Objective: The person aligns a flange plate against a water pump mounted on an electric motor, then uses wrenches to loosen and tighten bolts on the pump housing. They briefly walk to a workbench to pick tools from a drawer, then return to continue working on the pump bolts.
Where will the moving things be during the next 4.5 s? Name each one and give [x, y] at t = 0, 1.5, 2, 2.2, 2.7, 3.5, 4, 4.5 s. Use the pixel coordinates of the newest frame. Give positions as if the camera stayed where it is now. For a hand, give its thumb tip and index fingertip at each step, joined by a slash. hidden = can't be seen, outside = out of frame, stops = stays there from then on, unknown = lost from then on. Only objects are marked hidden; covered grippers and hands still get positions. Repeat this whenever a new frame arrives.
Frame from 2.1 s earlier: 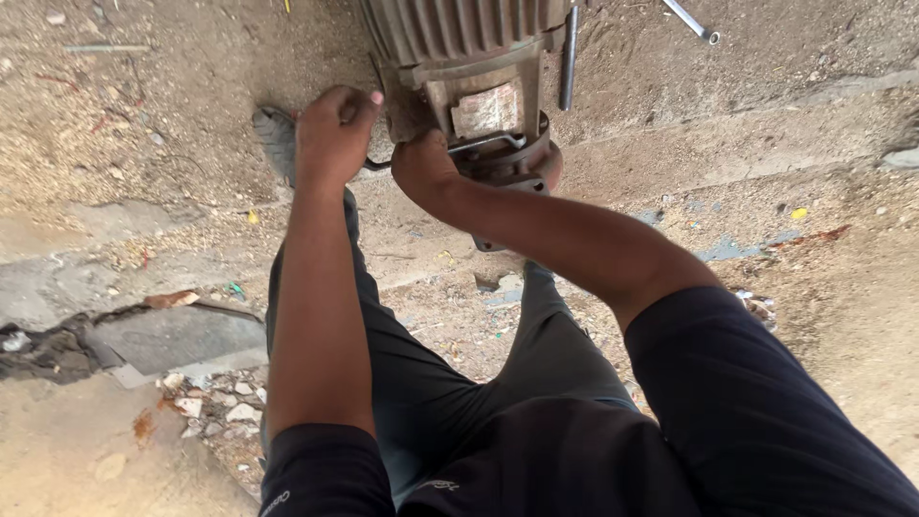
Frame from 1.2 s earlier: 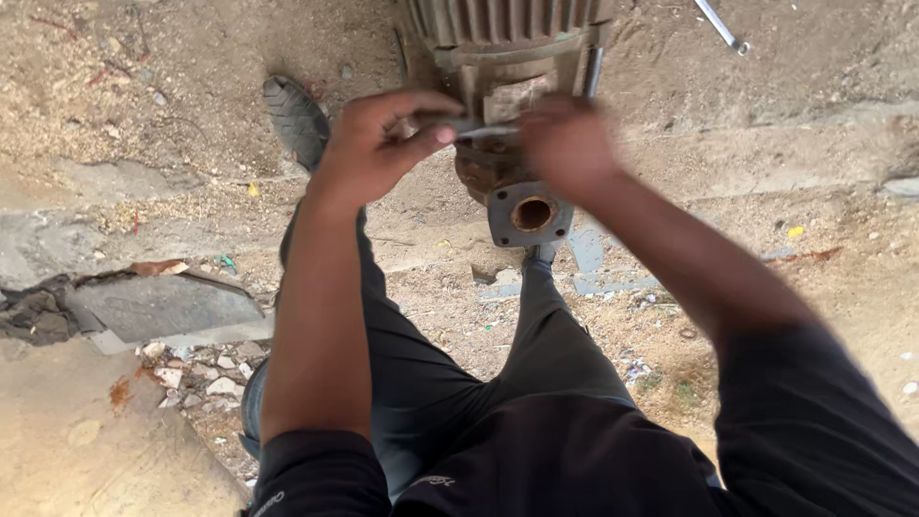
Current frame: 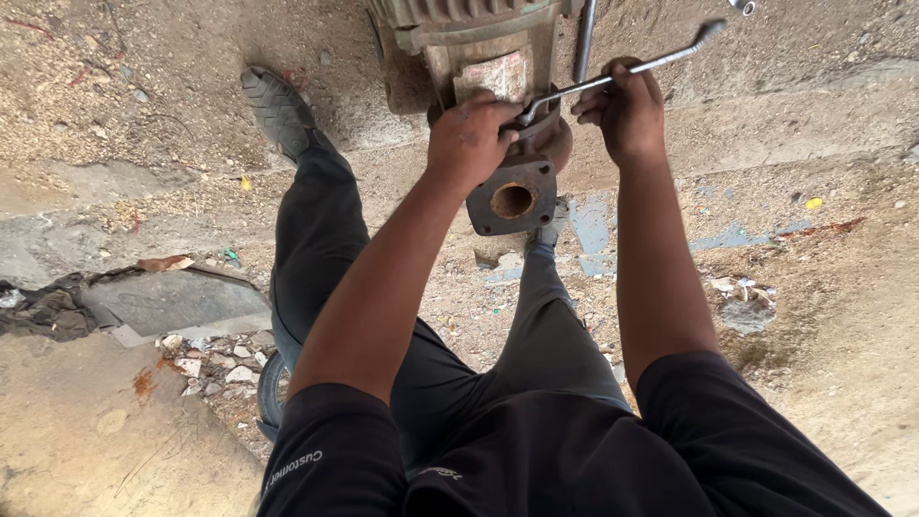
long offset ring wrench: [620, 73] [616, 78] [621, 69] [626, 89] [449, 124] [456, 114] [673, 83] [621, 69]
left hand: [515, 140]/[518, 111] [459, 99]/[437, 98] [465, 109]/[440, 108] [463, 109]/[440, 106] [341, 57]/[344, 68] [400, 101]/[393, 90] [396, 78]/[388, 86] [467, 158]/[439, 163]
right hand: [625, 66]/[610, 65] [631, 67]/[612, 70] [633, 61]/[613, 66] [638, 75]/[624, 79] [440, 143]/[436, 132] [429, 127]/[432, 123] [670, 76]/[654, 80] [636, 54]/[618, 63]

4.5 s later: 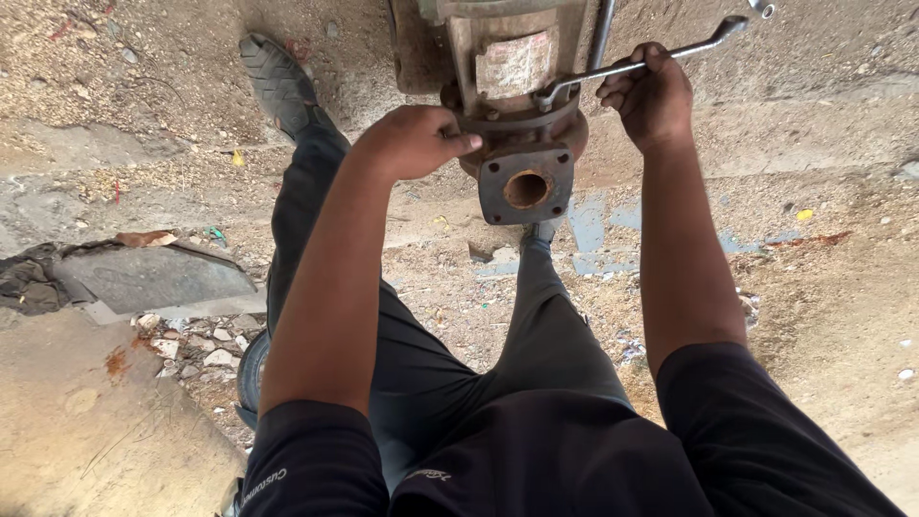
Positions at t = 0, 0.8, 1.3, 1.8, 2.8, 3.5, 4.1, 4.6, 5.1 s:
long offset ring wrench: [640, 63] [664, 106] [459, 94] [489, 32] [645, 74] [466, 112] [510, 132] [638, 70] [666, 93]
left hand: [479, 144]/[448, 148] [488, 179]/[467, 171] [327, 71]/[323, 69] [316, 21]/[315, 28] [494, 178]/[467, 171] [320, 56]/[311, 60] [320, 27]/[311, 50] [404, 80]/[377, 90] [426, 125]/[400, 131]
right hand: [657, 49]/[638, 57] [646, 99]/[625, 106] [446, 108]/[445, 97] [490, 79]/[474, 56] [668, 60]/[652, 65] [449, 135]/[441, 126] [490, 138]/[485, 122] [671, 44]/[651, 59] [682, 80]/[658, 94]

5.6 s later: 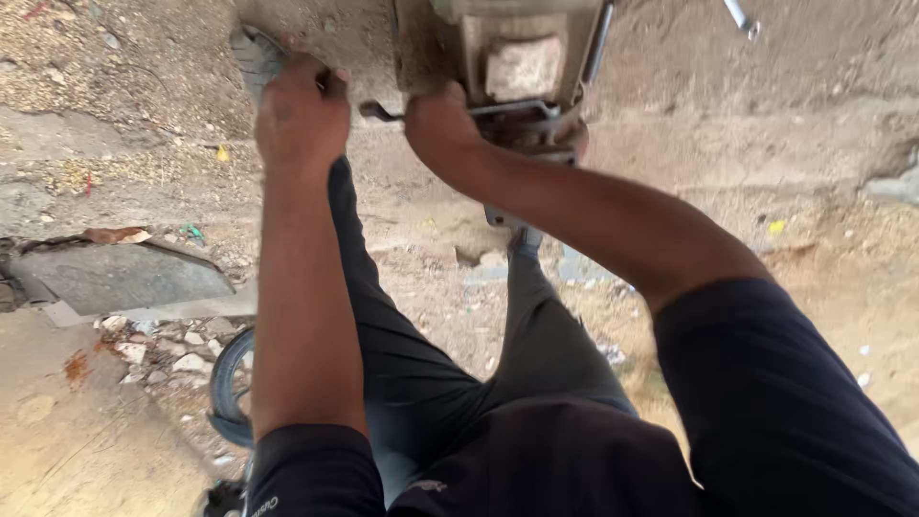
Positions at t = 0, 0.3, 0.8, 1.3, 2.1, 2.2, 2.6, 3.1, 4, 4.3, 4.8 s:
long offset ring wrench: [464, 112] [461, 107] [659, 90] [641, 72] [506, 144] [501, 136] [502, 93] [447, 118] [587, 94] [716, 37] [727, 49]
left hand: [338, 72]/[328, 80] [347, 64]/[337, 71] [352, 54]/[391, 79] [509, 168]/[477, 180] [488, 175]/[476, 174] [491, 170]/[479, 170] [511, 160]/[477, 184] [516, 165]/[479, 172] [493, 119]/[458, 70] [455, 91]/[418, 85] [506, 189]/[465, 171]
right hand: [447, 137]/[442, 125] [434, 123]/[432, 110] [687, 87]/[640, 105] [678, 51]/[659, 61] [507, 166]/[493, 143] [502, 151]/[488, 132] [560, 139]/[566, 82] [492, 86]/[483, 74] [579, 112]/[584, 94] [692, 42]/[682, 47] [687, 48]/[679, 46]

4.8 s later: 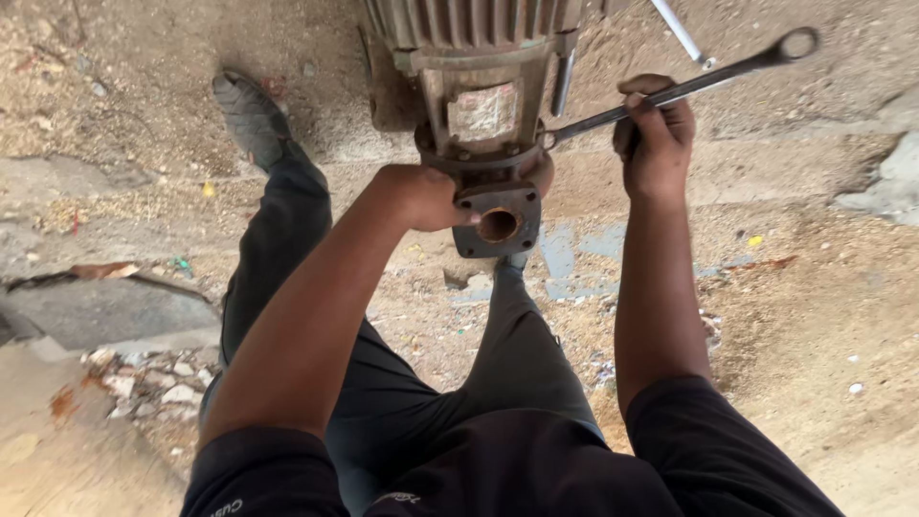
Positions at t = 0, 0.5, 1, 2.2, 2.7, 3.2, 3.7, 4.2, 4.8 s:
long offset ring wrench: [672, 93] [626, 132] [613, 129] [618, 142] [610, 162] [623, 157] [612, 162] [628, 140] [589, 124]
left hand: [478, 223]/[440, 206] [481, 214]/[441, 205] [514, 220]/[479, 150] [547, 208]/[500, 142] [552, 204]/[501, 135] [555, 201]/[502, 135] [551, 197]/[502, 135] [443, 122]/[418, 106] [461, 148]/[421, 159]
right hand: [636, 93]/[629, 91] [613, 122]/[597, 129] [609, 119]/[591, 127] [644, 134]/[641, 141] [608, 169]/[620, 159] [673, 156]/[657, 159] [634, 174]/[632, 169] [683, 154]/[676, 140] [669, 107]/[648, 106]

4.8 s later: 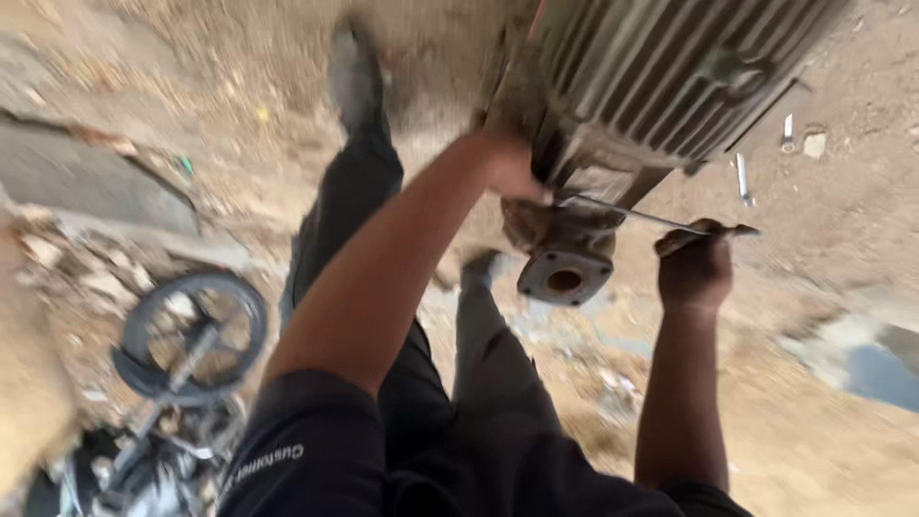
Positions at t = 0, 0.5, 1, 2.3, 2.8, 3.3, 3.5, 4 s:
long offset ring wrench: [653, 220] [489, 270] [439, 247] [530, 222] [555, 210] [544, 256] [570, 265] [590, 245]
left hand: [551, 199]/[504, 188] [483, 180]/[493, 176] [466, 186]/[451, 159] [542, 175]/[551, 210] [574, 198]/[566, 214] [568, 202]/[588, 204] [583, 213]/[607, 217] [603, 221]/[620, 217]
right hand: [726, 238]/[708, 229] [489, 344]/[493, 319] [506, 285]/[530, 293] [599, 320]/[611, 310] [586, 322]/[606, 312] [581, 296]/[595, 290] [614, 306]/[625, 300] [617, 329]/[631, 320]

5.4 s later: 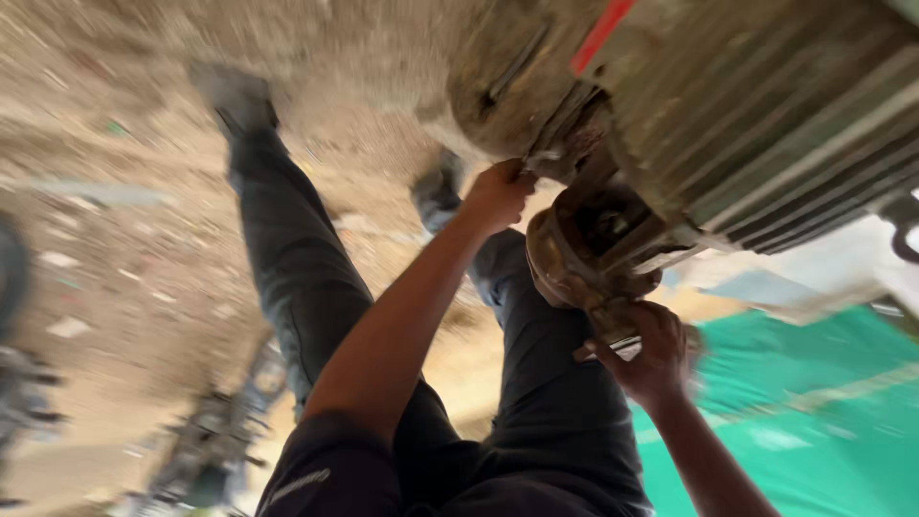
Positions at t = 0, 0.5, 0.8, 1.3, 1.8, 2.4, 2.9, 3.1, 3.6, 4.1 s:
long offset ring wrench: [510, 187] [438, 232] [649, 20] outside outside outside outside outside outside outside
rusty electric motor with water pump: [668, 180] [668, 180] [668, 180] [650, 171] [639, 139] [638, 141] [597, 94] [543, 76] [594, 116] [609, 137]
left hand: [531, 177]/[528, 166] [489, 164]/[474, 168] [716, 67]/outside [802, 29]/outside outside outside outside outside outside outside
right hand: [597, 342]/[621, 313] [564, 308]/[569, 294] [543, 287]/[535, 286] [536, 276]/[514, 264] [502, 279]/[477, 254] [508, 283]/[480, 265] [406, 298]/[346, 292] [402, 267]/[354, 260] [456, 246]/[398, 235] [496, 233]/[435, 229]

